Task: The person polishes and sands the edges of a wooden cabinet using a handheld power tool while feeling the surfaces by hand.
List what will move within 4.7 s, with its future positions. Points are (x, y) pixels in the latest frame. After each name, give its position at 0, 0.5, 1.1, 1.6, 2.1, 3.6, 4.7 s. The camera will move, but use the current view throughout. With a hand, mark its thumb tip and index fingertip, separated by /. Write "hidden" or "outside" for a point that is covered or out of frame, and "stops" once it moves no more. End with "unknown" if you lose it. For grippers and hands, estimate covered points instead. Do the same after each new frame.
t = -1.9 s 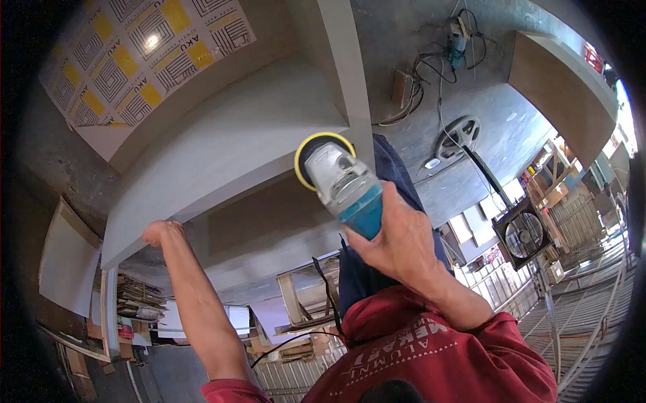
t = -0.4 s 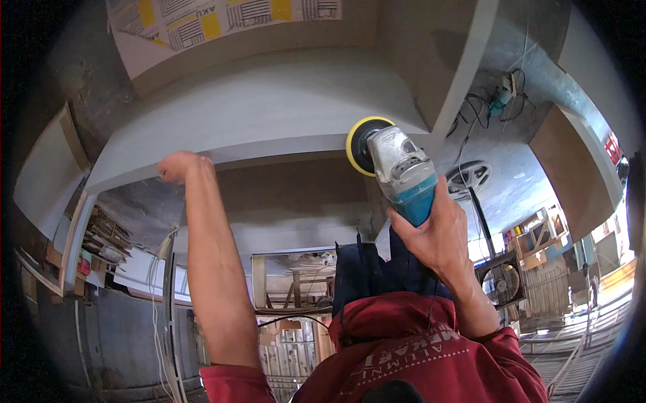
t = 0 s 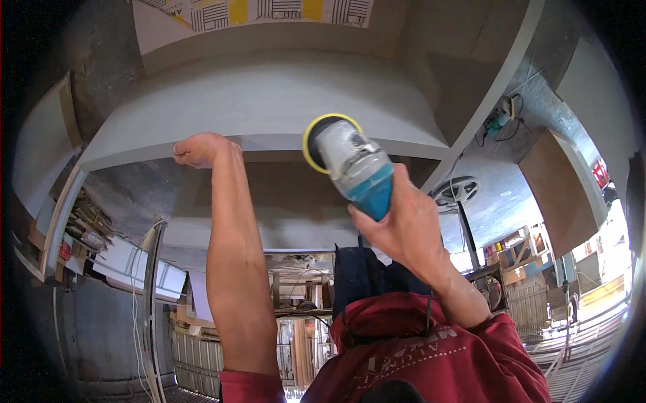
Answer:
teal power polisher with yellow sanding disc: (361, 175) (415, 189) (447, 209) (450, 201) (421, 195) (484, 237) (488, 227)
left hand: (176, 152)/(180, 148) (177, 153)/(182, 145) (174, 147)/(182, 142) (167, 152)/(176, 146) (170, 137)/(175, 134) (381, 148)/(382, 129) (409, 148)/(419, 144)
right hand: (358, 208)/(389, 181) (403, 218)/(434, 191) (437, 232)/(461, 213) (442, 224)/(464, 209) (415, 224)/(438, 198) (470, 250)/(482, 231) (474, 241)/(483, 223)

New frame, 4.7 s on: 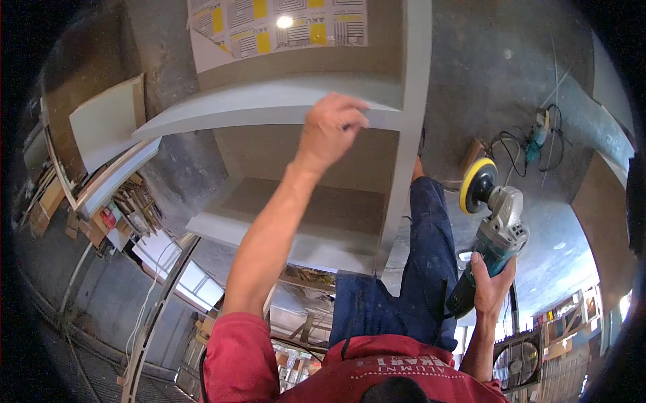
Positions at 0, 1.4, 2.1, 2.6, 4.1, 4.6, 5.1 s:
teal power polisher with yellow sanding disc: (498, 238) (268, 121) (236, 121) (258, 119) (432, 260) (473, 262) (473, 260)
left hand: (355, 118)/(364, 111) (174, 120)/(170, 140) (173, 118)/(173, 136) (175, 117)/(175, 134) (168, 116)/(155, 122) (347, 127)/(354, 110) (339, 123)/(344, 113)
right hand: (474, 256)/(494, 235) (253, 151)/(285, 117) (222, 147)/(256, 120) (240, 145)/(280, 122) (404, 281)/(430, 256) (451, 277)/(467, 260) (453, 276)/(467, 259)

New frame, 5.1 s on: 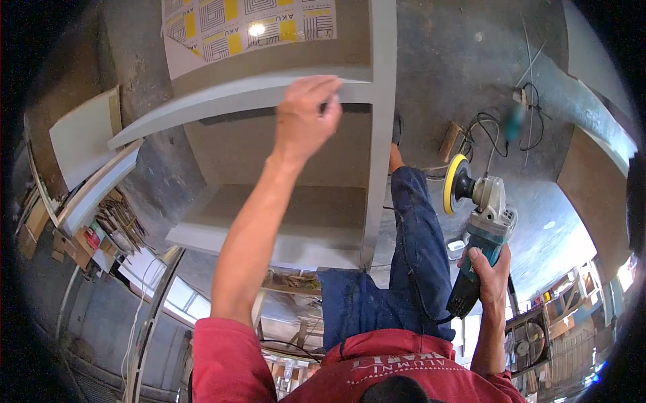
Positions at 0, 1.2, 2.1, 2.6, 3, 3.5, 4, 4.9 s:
teal power polisher with yellow sanding disc: (487, 232) (472, 330) outside outside (521, 383) (473, 268) (421, 142) (412, 131)
left hand: (334, 98)/(339, 88) (91, 363)/(74, 336) outside outside outside/(169, 402) (147, 119)/(148, 126) (158, 100)/(152, 131) (157, 102)/(152, 135)
right hand: (470, 251)/(478, 233) (452, 351)/(461, 319) outside outside (498, 391)/(519, 372) (437, 307)/(478, 253) (391, 175)/(437, 149) (387, 159)/(435, 145)

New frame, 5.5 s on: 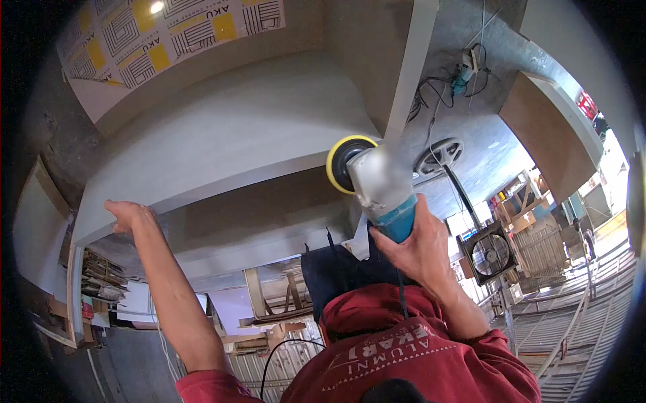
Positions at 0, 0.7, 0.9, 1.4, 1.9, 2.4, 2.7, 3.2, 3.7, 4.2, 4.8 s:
teal power polisher with yellow sanding disc: (387, 200) (315, 201) (270, 212) (330, 205) (417, 229) (442, 251) (451, 246) (454, 247) (454, 248) (455, 248) (439, 304)
left hand: (109, 198)/(119, 222) (110, 198)/(119, 228) (111, 198)/(120, 229) (109, 200)/(119, 230) (103, 196)/(111, 219) (292, 169)/(279, 151) (365, 161)/(367, 141) (243, 180)/(231, 163) (359, 138)/(359, 121) (232, 162)/(222, 154) (251, 245)/(240, 236)
right hand: (376, 229)/(407, 206) (312, 234)/(339, 203) (278, 243)/(299, 213) (325, 242)/(354, 214) (401, 254)/(419, 222) (427, 267)/(443, 244) (438, 259)/(449, 242) (439, 260)/(452, 240) (440, 261)/(452, 243) (440, 260)/(453, 241) (425, 309)/(436, 295)

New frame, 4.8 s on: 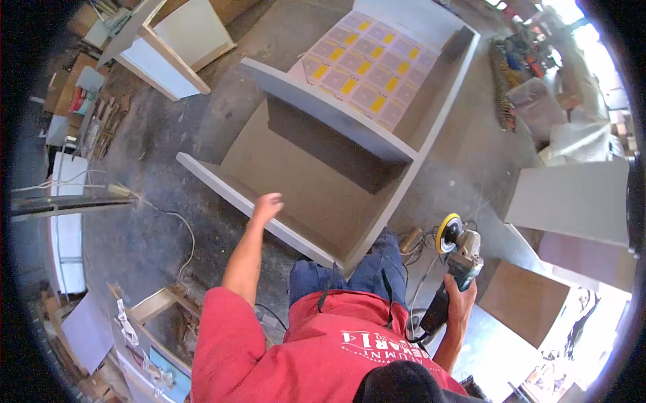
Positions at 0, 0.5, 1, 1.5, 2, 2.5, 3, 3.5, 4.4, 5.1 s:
teal power polisher with yellow sanding disc: (461, 270) (504, 307) hidden hidden hidden hidden hidden (187, 21) (263, 56) (297, 69)
left hand: (282, 204)/(281, 194) (230, 300)/(232, 299) (193, 282)/(191, 276) (143, 210)/(145, 205) (127, 217)/(131, 219) (119, 131)/(121, 133) (153, 88)/(158, 87) (190, 68)/(195, 71) (222, 76)/(229, 69) (226, 74)/(234, 67)
right hand: (447, 277)/(455, 269) (478, 318)/(504, 299) unknown

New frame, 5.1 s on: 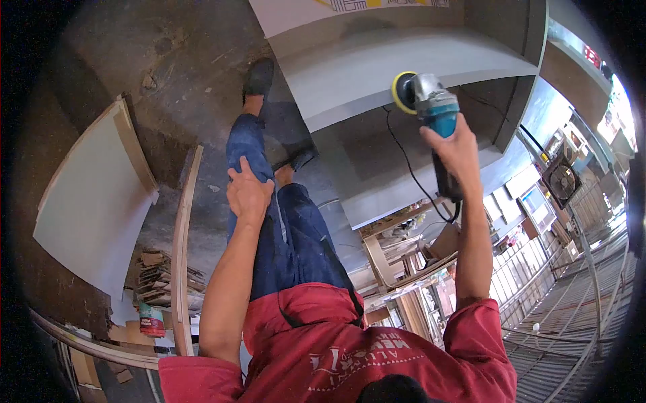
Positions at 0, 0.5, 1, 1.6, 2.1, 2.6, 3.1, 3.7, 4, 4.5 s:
teal power polisher with yellow sanding disc: (438, 113) (438, 115) (352, 143) (345, 149) (460, 108) (510, 92) (410, 125) (429, 181) (385, 157) (360, 145)
right hand: (425, 129)/(444, 122) (427, 132)/(444, 122) (344, 171)/(371, 150) (340, 176)/(367, 155) (449, 122)/(465, 116) (499, 97)/(504, 99) (402, 151)/(427, 136) (412, 198)/(432, 179) (371, 177)/(395, 161) (349, 171)/(376, 154)

